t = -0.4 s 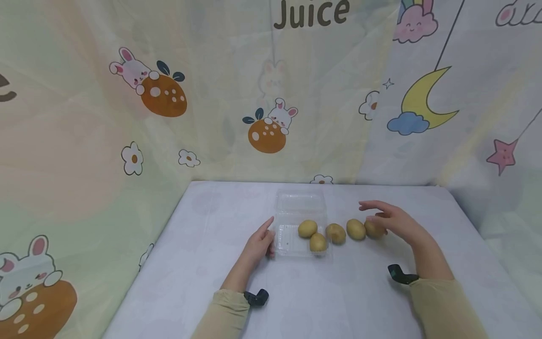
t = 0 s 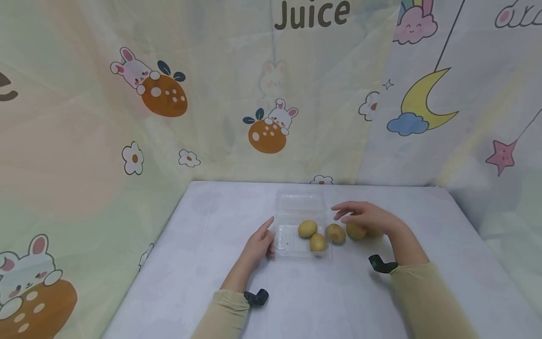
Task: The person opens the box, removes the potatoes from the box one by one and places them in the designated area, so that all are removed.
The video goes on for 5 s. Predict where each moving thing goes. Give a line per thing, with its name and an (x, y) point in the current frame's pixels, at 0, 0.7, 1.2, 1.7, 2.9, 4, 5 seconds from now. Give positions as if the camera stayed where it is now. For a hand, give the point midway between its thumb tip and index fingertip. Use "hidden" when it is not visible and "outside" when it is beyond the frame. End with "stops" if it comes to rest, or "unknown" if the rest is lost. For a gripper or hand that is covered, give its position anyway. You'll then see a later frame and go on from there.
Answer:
yellow potato: (307, 229) (302, 232) (298, 233) (298, 233) (298, 233) (290, 233) (289, 233)
yellow potato: (318, 244) (318, 244) (318, 244) (318, 244) (313, 245) (306, 246) (306, 246)
right hand: (339, 216) (312, 225) (301, 227) (314, 227) (314, 229) (294, 232) (291, 233)

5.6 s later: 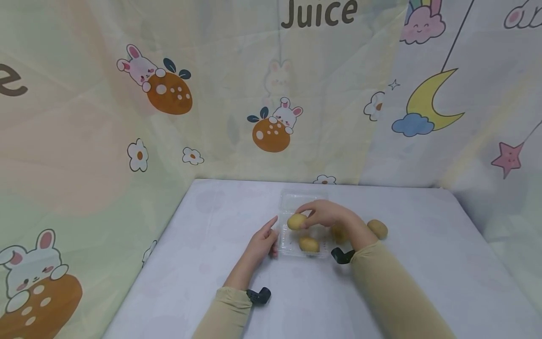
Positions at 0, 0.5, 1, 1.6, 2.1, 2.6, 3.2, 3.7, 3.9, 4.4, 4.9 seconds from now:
yellow potato: (297, 221) (317, 215) (339, 221) (350, 242) (350, 249) stops
right hand: (300, 223) (320, 215) (343, 221) (356, 243) (354, 249) (354, 251) (354, 253) (354, 253) (355, 252) (357, 244) (341, 230)

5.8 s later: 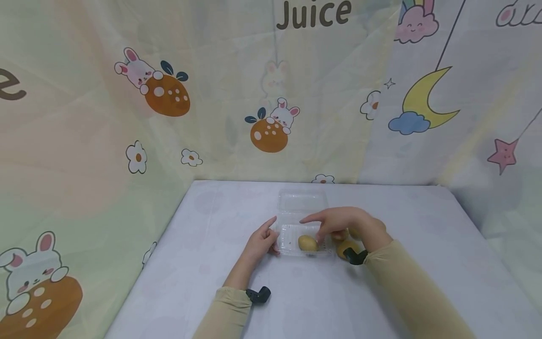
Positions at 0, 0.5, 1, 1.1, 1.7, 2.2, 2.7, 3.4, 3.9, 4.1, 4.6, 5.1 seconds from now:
yellow potato: (307, 244) (292, 240) (291, 240) (291, 239) (290, 239) (291, 239) (291, 239) (293, 232) (306, 221) (319, 218) (354, 232) (370, 244)
right hand: (310, 234) (299, 232) (294, 237) (293, 238) (291, 238) (290, 239) (290, 239) (292, 232) (307, 222) (320, 219) (357, 233) (373, 243)

